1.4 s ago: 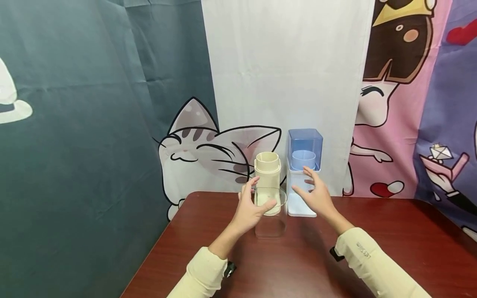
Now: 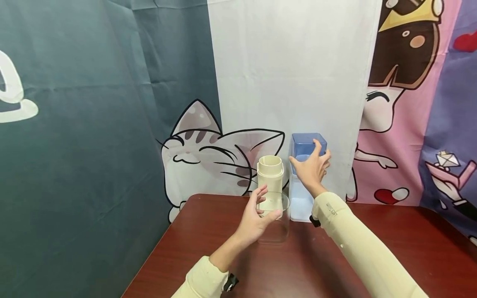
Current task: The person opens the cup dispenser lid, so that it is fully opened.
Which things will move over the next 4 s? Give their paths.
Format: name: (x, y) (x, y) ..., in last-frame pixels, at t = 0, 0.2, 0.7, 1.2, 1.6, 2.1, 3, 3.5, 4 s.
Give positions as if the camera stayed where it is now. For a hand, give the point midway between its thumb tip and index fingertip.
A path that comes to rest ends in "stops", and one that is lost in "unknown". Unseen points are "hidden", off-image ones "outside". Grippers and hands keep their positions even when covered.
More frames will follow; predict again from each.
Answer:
translucent blue dispenser lid: (309, 152) (309, 153) (310, 153) (313, 157) (316, 162) (321, 170) (327, 199) (330, 214) (329, 216)
pale blue-white cup dispenser base: (302, 191) (303, 192) (303, 192) (307, 195) (310, 201) (314, 213) (318, 247) (322, 266) (322, 267)
left hand: (274, 198) (276, 200) (274, 201) (275, 202) (278, 205) (281, 213) (289, 217) (298, 226) (300, 234)
right hand: (303, 147) (303, 148) (307, 148) (313, 151) (319, 155) (330, 165) (349, 192) (354, 206) (353, 205)

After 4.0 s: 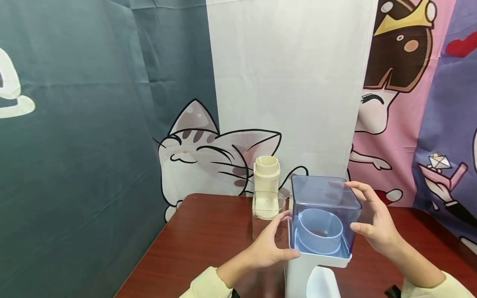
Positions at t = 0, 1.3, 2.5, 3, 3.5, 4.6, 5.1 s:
translucent blue dispenser lid: (323, 215) (325, 217) (325, 220) (325, 220) (325, 220) (323, 218) (313, 215)
left hand: (295, 232) (298, 235) (298, 237) (298, 237) (299, 237) (299, 234) (303, 240)
right hand: (346, 204) (342, 212) (341, 215) (341, 214) (341, 215) (341, 212) (332, 223)

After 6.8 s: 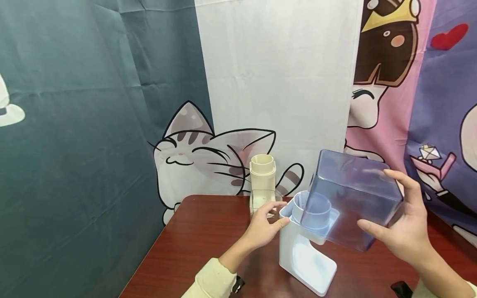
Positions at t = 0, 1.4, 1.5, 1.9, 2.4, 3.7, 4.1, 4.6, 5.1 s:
translucent blue dispenser lid: (352, 199) (352, 217) (352, 218) (349, 220) (346, 223) (334, 229) (330, 228) (330, 222) (319, 220)
pale blue-white cup dispenser base: (306, 240) (303, 228) (303, 227) (301, 221) (299, 214) (297, 198) (295, 194) (294, 190) (293, 185)
left hand: (289, 213) (296, 204) (296, 203) (296, 200) (295, 196) (291, 182) (288, 178) (287, 174) (283, 171)
right hand: (371, 198) (372, 216) (371, 216) (370, 220) (365, 220) (352, 225) (345, 221) (341, 216) (328, 213)

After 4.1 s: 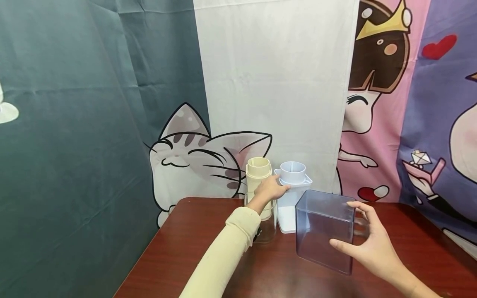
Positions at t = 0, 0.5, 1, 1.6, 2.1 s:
translucent blue dispenser lid: (326, 230) (326, 224) (315, 222) (303, 223) (299, 220)
pale blue-white cup dispenser base: (291, 197) (290, 192) (289, 187) stops
left hand: (285, 180) (283, 177) (280, 174) (274, 176) (275, 202)
right hand: (340, 223) (336, 219) (323, 216) (310, 215) (310, 212)

